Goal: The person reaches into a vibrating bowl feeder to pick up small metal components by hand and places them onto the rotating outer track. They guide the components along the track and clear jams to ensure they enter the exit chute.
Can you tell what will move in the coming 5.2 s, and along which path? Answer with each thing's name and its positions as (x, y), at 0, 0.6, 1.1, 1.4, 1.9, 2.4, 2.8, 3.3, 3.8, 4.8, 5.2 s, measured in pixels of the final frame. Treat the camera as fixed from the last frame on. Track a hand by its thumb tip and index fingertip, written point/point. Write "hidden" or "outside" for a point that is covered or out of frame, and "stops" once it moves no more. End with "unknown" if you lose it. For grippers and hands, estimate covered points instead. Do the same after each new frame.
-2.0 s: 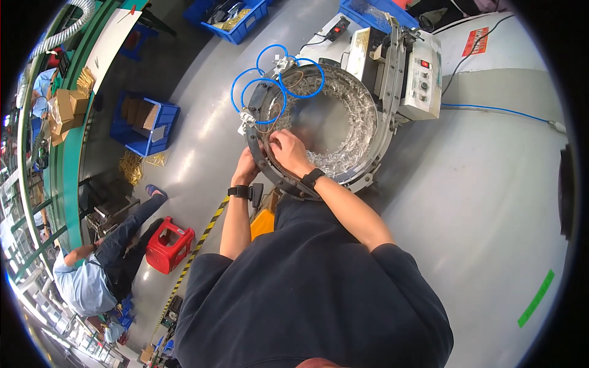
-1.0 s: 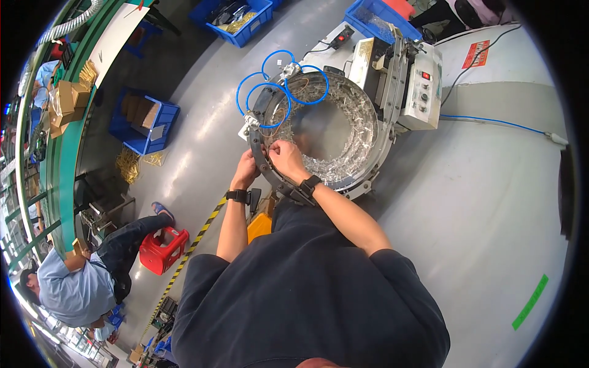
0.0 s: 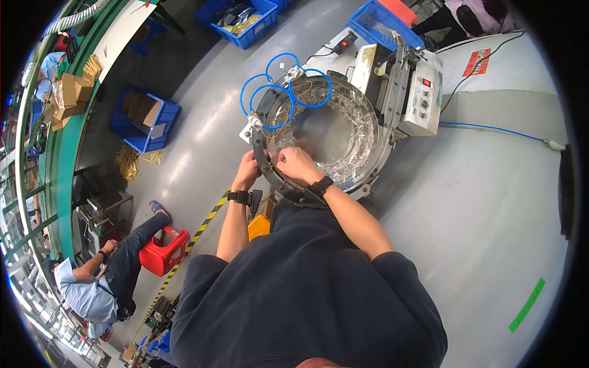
small silver metal component: (278, 156) (274, 150) (271, 150) (272, 152) (275, 160) (272, 155) (270, 155) (275, 159) (272, 157) (289, 138) (277, 152)
right hand: (280, 160)/(283, 160) (277, 153)/(277, 148) (273, 153)/(275, 152) (275, 153)/(277, 152) (278, 161)/(279, 160) (276, 157)/(276, 156) (274, 155)/(275, 155) (278, 162)/(278, 161) (277, 160)/(276, 158) (286, 142)/(287, 139) (281, 155)/(281, 151)

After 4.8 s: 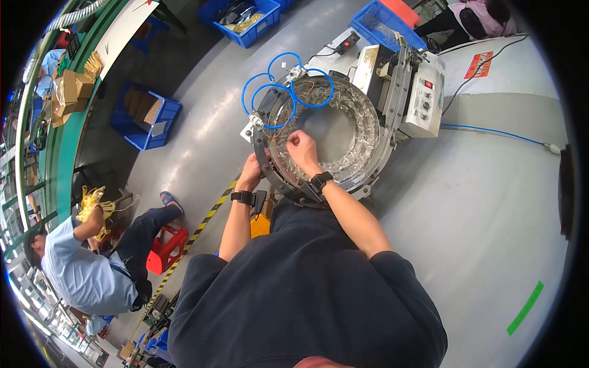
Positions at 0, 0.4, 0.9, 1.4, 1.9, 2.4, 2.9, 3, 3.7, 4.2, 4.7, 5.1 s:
small silver metal component: (289, 138) (277, 152) (272, 156) (270, 151) (273, 148) (269, 145) (270, 151) (272, 152) hidden hidden hidden hidden
left hand: (268, 152)/(270, 155) (268, 155)/(270, 157) (267, 157)/(269, 159) (263, 153)/(266, 156) (261, 156)/(264, 155) (262, 152)/(264, 150) (266, 157)/(267, 156) (266, 157)/(267, 158) (275, 170)/(278, 175) (274, 174)/(277, 177) (276, 178)/(282, 178) (275, 171)/(278, 172)
right hand: (286, 142)/(287, 139) (280, 154)/(281, 151) (276, 157)/(276, 155) (276, 157)/(275, 151) (277, 154)/(277, 147) (273, 149)/(270, 144) (278, 154)/(274, 152) (279, 154)/(274, 152) (294, 169)/(290, 168) (306, 174)/(303, 169) (299, 175)/(295, 172) (301, 174)/(298, 169)

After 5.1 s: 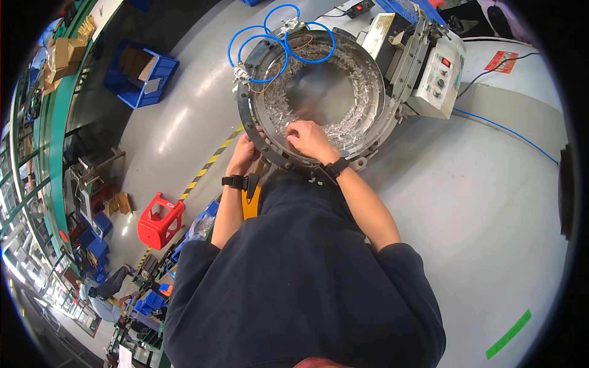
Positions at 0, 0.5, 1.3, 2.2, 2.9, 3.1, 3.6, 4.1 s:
left hand: (263, 131)/(267, 132) (255, 118)/(258, 121) (254, 103)/(258, 105) stops
right hand: (292, 137)/(290, 131) (279, 125)/(277, 119) (271, 106)/(271, 100) (264, 109)/(266, 108) (260, 104)/(261, 103) (261, 108)/(261, 107) (262, 106)/(261, 104) (265, 104)/(267, 96)

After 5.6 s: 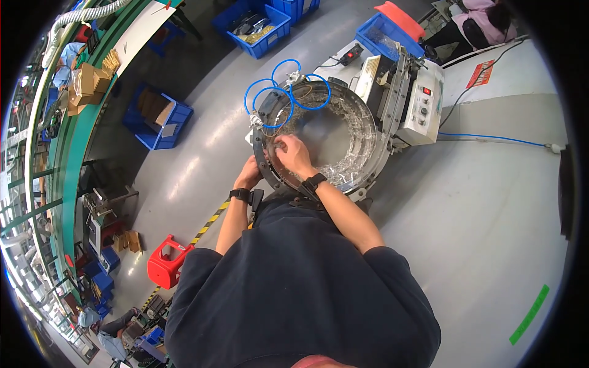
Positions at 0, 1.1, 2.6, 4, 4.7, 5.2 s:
left hand: (266, 153)/(270, 154) (266, 159)/(269, 158) (265, 150)/(267, 150) (271, 171)/(273, 170) (265, 164)/(265, 166) (264, 165)/(266, 165)
right hand: (281, 147)/(281, 143) (276, 162)/(277, 161) (274, 152)/(273, 146) (290, 166)/(283, 166) (302, 173)/(298, 171) (320, 176)/(315, 174)

